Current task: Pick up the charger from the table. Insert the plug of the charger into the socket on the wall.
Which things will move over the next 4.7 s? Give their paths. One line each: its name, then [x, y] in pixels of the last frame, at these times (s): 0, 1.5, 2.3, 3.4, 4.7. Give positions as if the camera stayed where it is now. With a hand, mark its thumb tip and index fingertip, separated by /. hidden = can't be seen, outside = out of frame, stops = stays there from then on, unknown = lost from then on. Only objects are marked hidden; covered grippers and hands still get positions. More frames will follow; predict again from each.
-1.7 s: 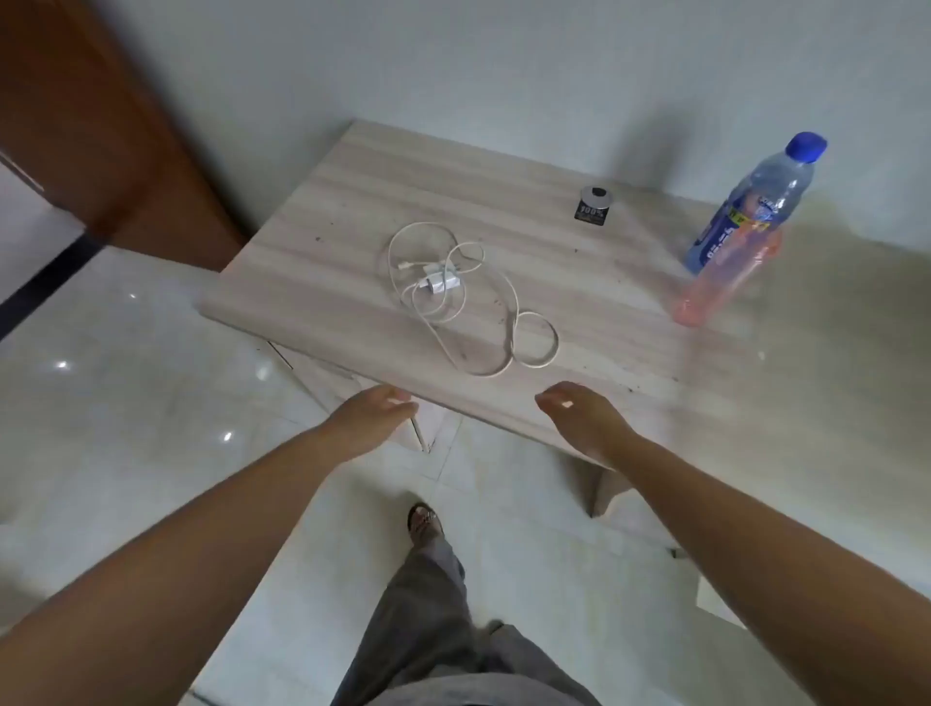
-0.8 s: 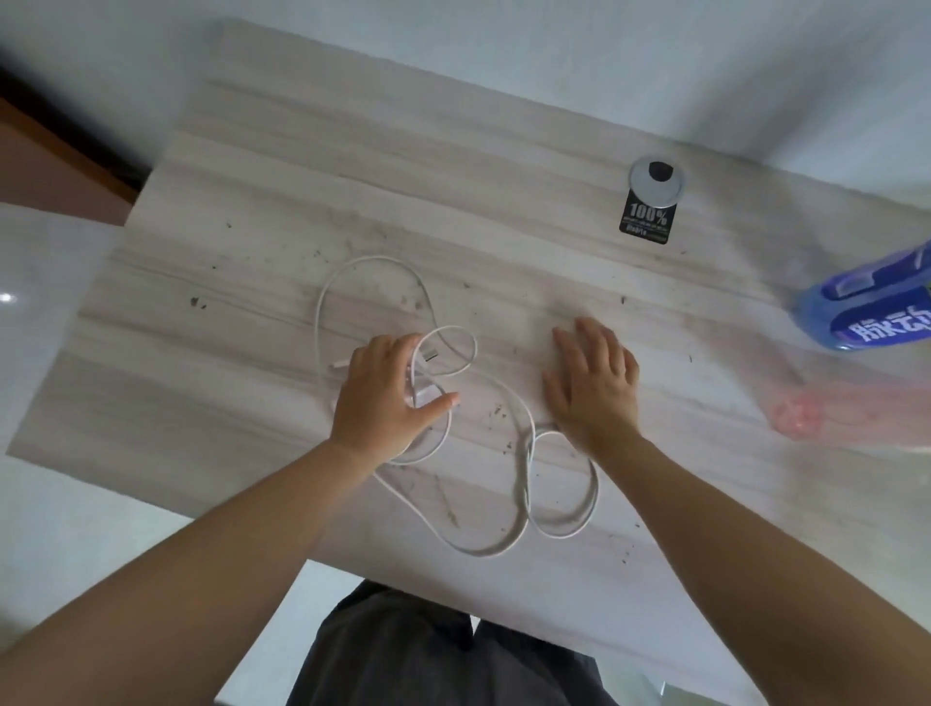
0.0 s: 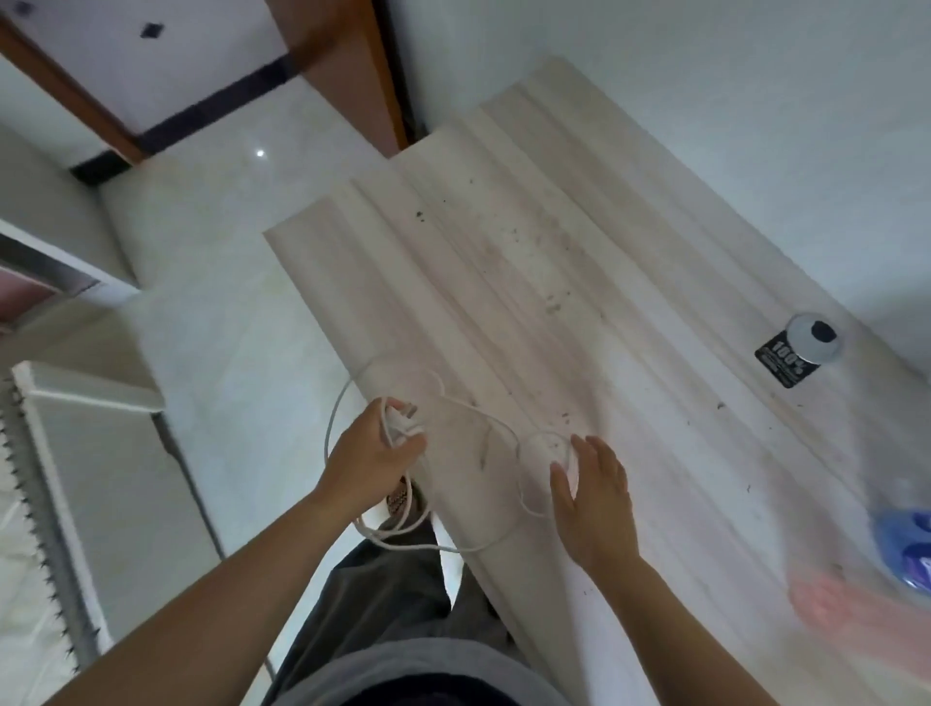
white charger with cable: [403, 429] outside outside outside outside
left hand: [429, 434]/[415, 413] outside outside outside outside
right hand: [555, 464]/[572, 435] outside outside outside outside

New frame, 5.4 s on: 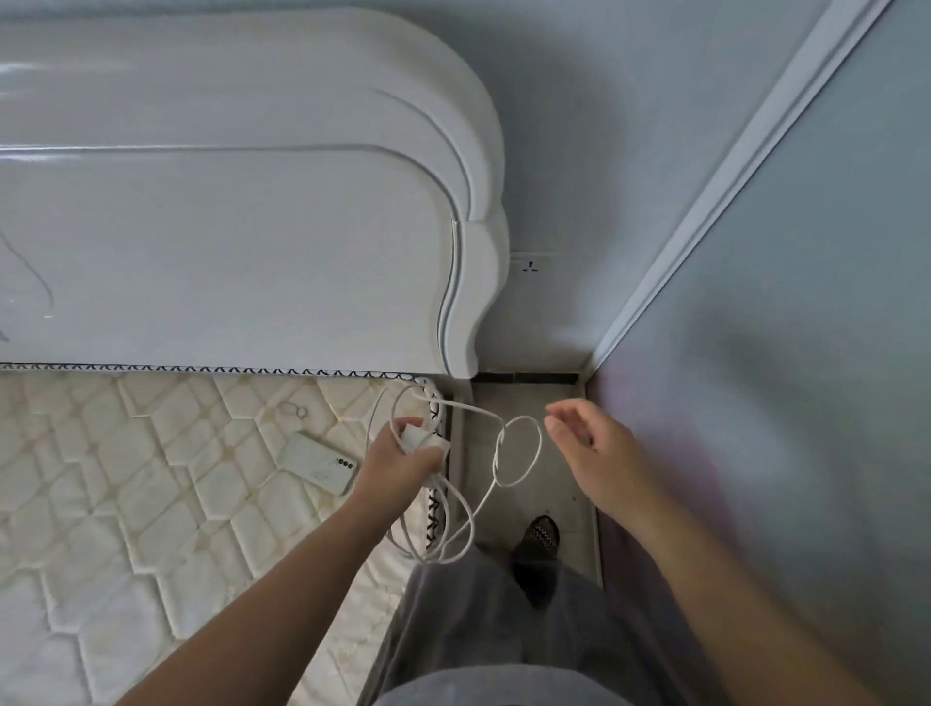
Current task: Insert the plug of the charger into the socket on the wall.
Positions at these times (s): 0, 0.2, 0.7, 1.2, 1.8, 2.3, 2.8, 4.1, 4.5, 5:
white charger with cable: [426, 445] [413, 397] [389, 397] [373, 421] [401, 410] [456, 404] [459, 395] [497, 359] [489, 355] [489, 355]
left hand: [437, 459]/[432, 432] [431, 402]/[419, 384] [399, 404]/[392, 388] [361, 409]/[353, 402] [361, 401]/[359, 406] [384, 404]/[375, 396] [410, 397]/[411, 381] [465, 359]/[472, 357] [449, 351]/[463, 354] [449, 351]/[463, 354]
right hand: [547, 418]/[540, 411] [519, 381]/[514, 379] [424, 400]/[422, 397] [383, 414]/[390, 406] [397, 409]/[402, 401] [453, 399]/[467, 389] [455, 397]/[469, 381] [525, 288]/[531, 292] [527, 289]/[535, 291] [526, 273]/[534, 280]

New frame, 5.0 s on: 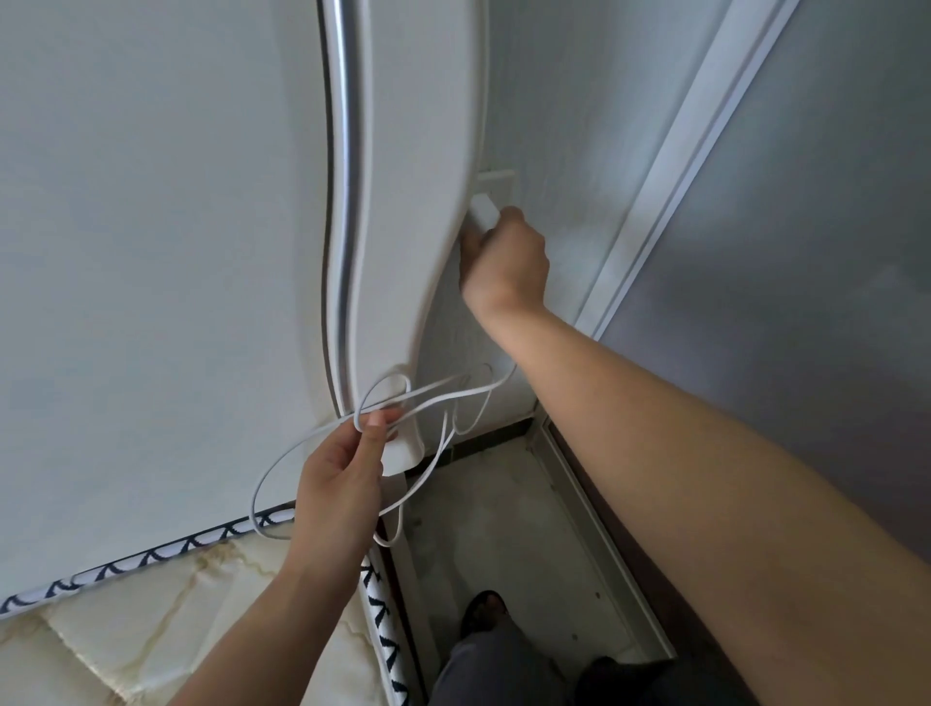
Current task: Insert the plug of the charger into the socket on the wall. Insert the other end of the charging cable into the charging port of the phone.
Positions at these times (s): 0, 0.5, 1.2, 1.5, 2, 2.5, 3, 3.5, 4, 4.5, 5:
white charger with cable: [454, 393] [452, 388] [305, 564] [202, 638] [134, 647] [130, 654] [261, 597] [307, 545] [341, 611] [339, 603] [318, 623]
left hand: [368, 409]/[403, 407] [368, 408]/[403, 406] [203, 623]/[204, 621] outside outside outside/[26, 705] [78, 676]/[95, 676] outside outside outside/[111, 692] outside/[99, 695]
right hand: [472, 219]/[487, 235] [489, 237]/[480, 244] [302, 598]/[325, 506] [258, 625]/[277, 600] [223, 669]/[230, 623] [125, 650]/[128, 641] outside/[119, 660] outside outside outside outside

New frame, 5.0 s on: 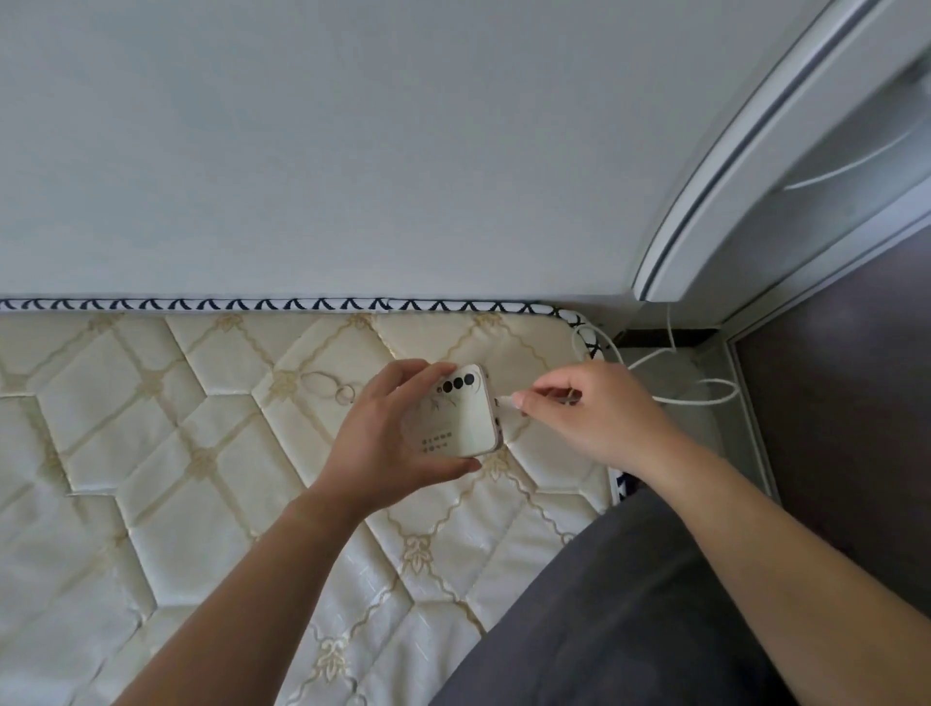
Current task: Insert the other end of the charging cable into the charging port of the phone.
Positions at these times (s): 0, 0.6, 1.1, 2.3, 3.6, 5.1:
white charger with cable: [640, 367] [644, 366] [642, 365] [641, 373] [625, 358] [644, 423]
phone in pale green case: [436, 419] [437, 416] [439, 426] [454, 438] [438, 421] [434, 404]
left hand: [477, 466]/[455, 363] [482, 460]/[451, 362] [471, 446]/[471, 352] [502, 488]/[477, 385] [446, 444]/[426, 382] [434, 446]/[377, 389]
right hand: [513, 393]/[518, 409] [522, 394]/[523, 405] [534, 396]/[534, 405] [522, 417]/[531, 427] [515, 425]/[510, 376] [515, 365]/[529, 363]

